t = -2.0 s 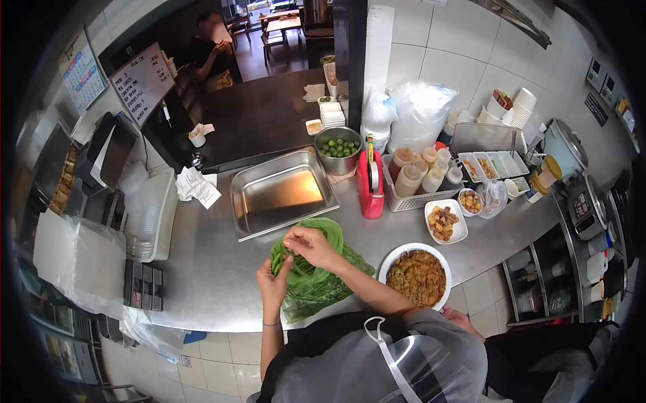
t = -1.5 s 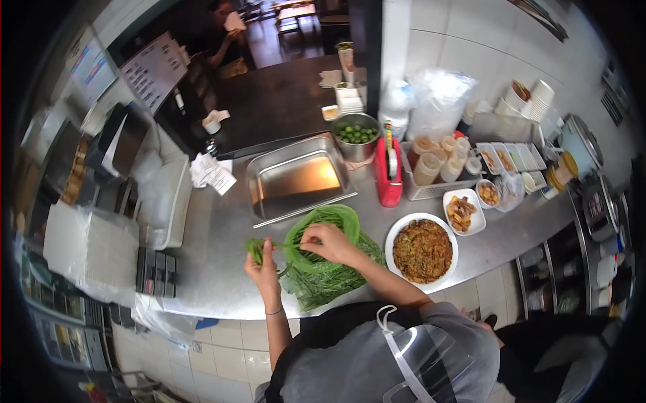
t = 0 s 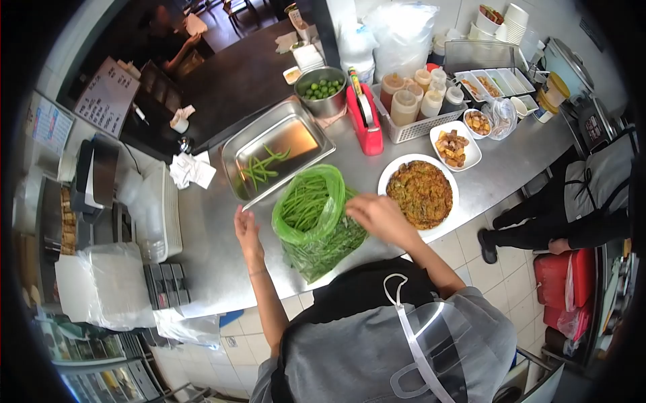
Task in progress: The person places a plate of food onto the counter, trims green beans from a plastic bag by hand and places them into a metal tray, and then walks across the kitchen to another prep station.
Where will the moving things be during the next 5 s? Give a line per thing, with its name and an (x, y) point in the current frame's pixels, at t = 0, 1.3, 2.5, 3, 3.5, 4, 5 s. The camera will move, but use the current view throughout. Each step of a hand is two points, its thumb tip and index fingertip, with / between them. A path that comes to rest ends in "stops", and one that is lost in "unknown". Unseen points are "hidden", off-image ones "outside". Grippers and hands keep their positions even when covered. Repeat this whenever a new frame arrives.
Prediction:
white plate with brown omelette: (418, 194) (418, 194) (417, 195) (413, 206) (417, 207) (418, 202) (418, 197)
green cleaning cloth: hidden (372, 318) (465, 193) (460, 188) (461, 217) (462, 216) (463, 231)
left hand: (252, 212)/(241, 204) (328, 283)/(334, 280) (395, 226)/(381, 212) (390, 237)/(376, 223) (393, 236)/(380, 222) (406, 242)/(401, 235) (379, 198)/(383, 202)
right hand: (349, 214)/(352, 209) (408, 315)/(384, 308) (471, 195)/(461, 184) (467, 193)/(457, 183) (470, 221)/(459, 211) (468, 210)/(462, 193) (468, 221)/(465, 207)

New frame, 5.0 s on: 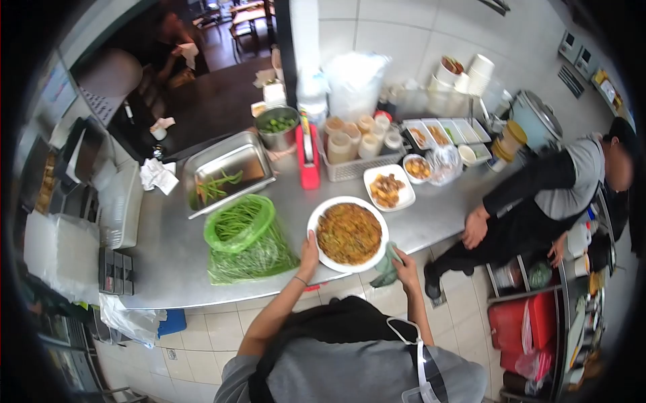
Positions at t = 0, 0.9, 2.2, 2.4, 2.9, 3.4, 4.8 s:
white plate with brown omelette: (348, 234) (243, 169) (198, 123) stops
green cleaning cloth: (387, 268) (345, 251) (340, 242) (341, 242) (346, 239) hidden (332, 234)
white paper order ticket: hidden outside outside outside outside outside (153, 178)
left hand: (307, 229)/(314, 234) (195, 172)/(213, 170) (180, 125)/(194, 126) (181, 116)/(192, 120) (304, 24)/(312, 28) outside (159, 182)/(149, 177)
right hand: (392, 259)/(391, 245) (339, 242)/(337, 229) (336, 239)/(340, 229) (335, 239)/(340, 229) (333, 233)/(337, 223) unknown

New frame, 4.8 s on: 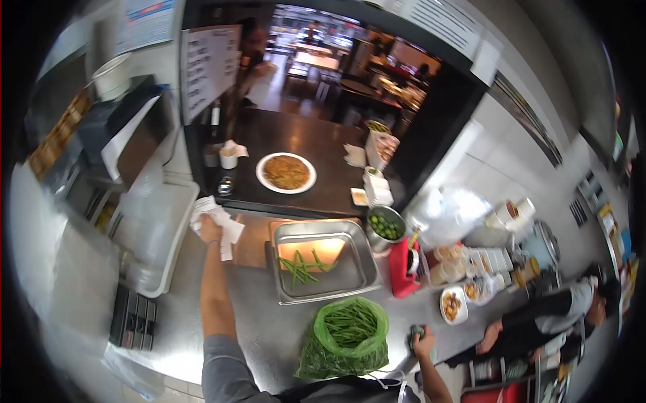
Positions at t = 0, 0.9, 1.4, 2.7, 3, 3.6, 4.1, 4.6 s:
white paper order ticket: (210, 215) (220, 240) stops
handful of green beans: hidden hidden hidden (360, 353) (376, 346) (372, 341) (337, 341) (343, 340)
green plastic bag of beans: (346, 338) (346, 338) (360, 340) (353, 340) stops
left hand: (217, 225)/(204, 211) (276, 337)/(273, 340) (366, 363)/(362, 355) (354, 356)/(353, 346) (371, 349)/(368, 343) (375, 341)/(375, 341) (331, 340)/(336, 335) (336, 339)/(343, 333)
right hand: (417, 333)/(421, 327) (414, 325)/(421, 315) (379, 333)/(382, 329) (376, 347)/(377, 345) (391, 338)/(389, 334) (376, 330)/(375, 328) (364, 337)/(361, 334) (367, 337)/(368, 336)

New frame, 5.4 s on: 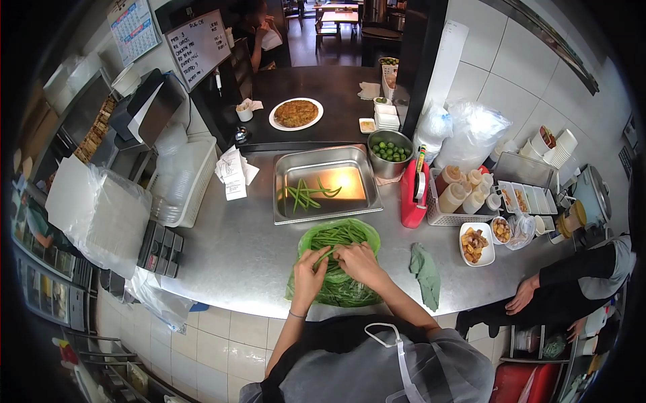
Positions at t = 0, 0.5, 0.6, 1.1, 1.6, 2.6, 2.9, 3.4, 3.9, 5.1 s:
handful of green beans: (323, 256) (328, 257) (328, 257) (324, 256) (288, 244) (299, 255) (276, 251) (286, 252) (297, 256) (314, 275)
left hand: (326, 259)/(328, 247) (331, 258)/(330, 251) (331, 259)/(330, 250) (329, 256)/(327, 253) (292, 243)/(294, 240) (310, 248)/(313, 243) (285, 244)/(288, 239) (294, 246)/(299, 243) (293, 245)/(304, 245) (316, 258)/(320, 274)
right hand: (341, 259)/(341, 255) (352, 255)/(357, 252) (356, 255)/(363, 254) (336, 238)/(337, 239) (333, 253)/(334, 248) (319, 253)/(316, 249) (327, 258)/(324, 251) (328, 253)/(328, 249) (332, 247)/(330, 251) (330, 260)/(332, 261)

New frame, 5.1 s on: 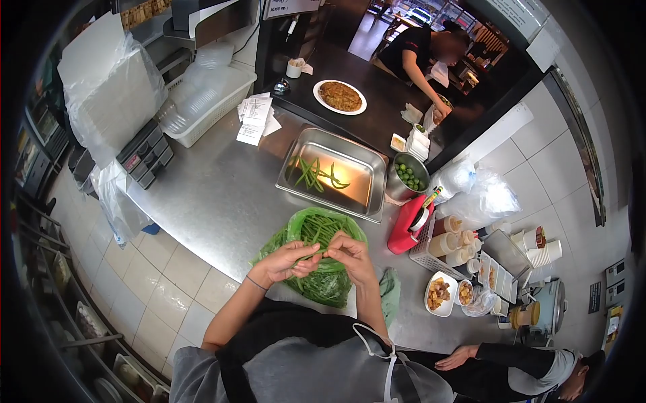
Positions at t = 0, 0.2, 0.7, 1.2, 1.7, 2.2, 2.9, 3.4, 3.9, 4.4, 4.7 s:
handful of green beans: (306, 256) (296, 245) (282, 226) (286, 227) (312, 242) (319, 244) (303, 239) (285, 224) (276, 220) (302, 242) (295, 243)
left hand: (316, 240)/(312, 257) (306, 229)/(306, 246) (277, 211)/(286, 211) (306, 223)/(308, 216) (325, 244)/(327, 229) (331, 249)/(333, 244) (320, 237)/(320, 236) (302, 221)/(306, 221) (294, 218)/(295, 216) (315, 232)/(321, 230) (305, 223)/(308, 230)
right hand: (329, 248)/(330, 250) (324, 249)/(322, 257) (319, 239)/(309, 220) (327, 244)/(327, 238) (334, 237)/(333, 232) (328, 242)/(330, 241) (335, 240)/(336, 238) (327, 250)/(323, 243) (332, 245)/(333, 245) (337, 239)/(332, 237) (320, 247)/(320, 235)

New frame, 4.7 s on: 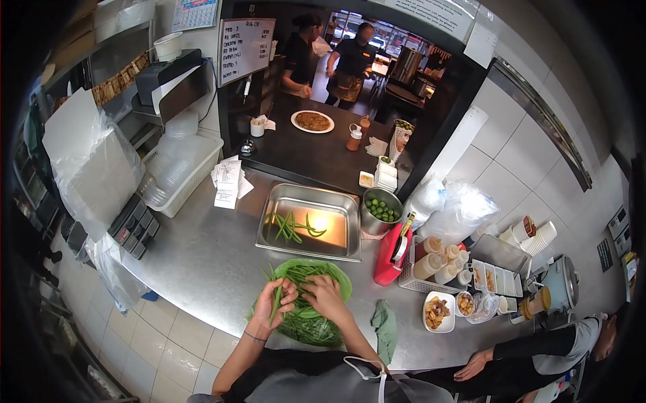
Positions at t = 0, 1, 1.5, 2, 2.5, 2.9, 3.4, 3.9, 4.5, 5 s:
handful of green beans: (277, 295) (276, 285) (298, 291) (299, 293) (295, 294) (291, 291) (273, 286) (293, 301) (290, 299) (279, 296)
left hand: (282, 276)/(286, 282) (288, 279)/(291, 275) (303, 293)/(301, 286) (305, 293)/(303, 285) (303, 293)/(302, 288) (299, 286)/(296, 283) (287, 281)/(290, 277) (300, 285)/(308, 282) (291, 285)/(299, 284) (279, 274)/(283, 280)
right hand: (305, 295)/(302, 284) (304, 290)/(305, 285) (318, 280)/(318, 273) (319, 289)/(318, 285) (321, 279)/(322, 282) (308, 295)/(305, 286) (315, 296)/(317, 297) (341, 277)/(334, 285) (307, 292)/(305, 293) (295, 302)/(293, 289)

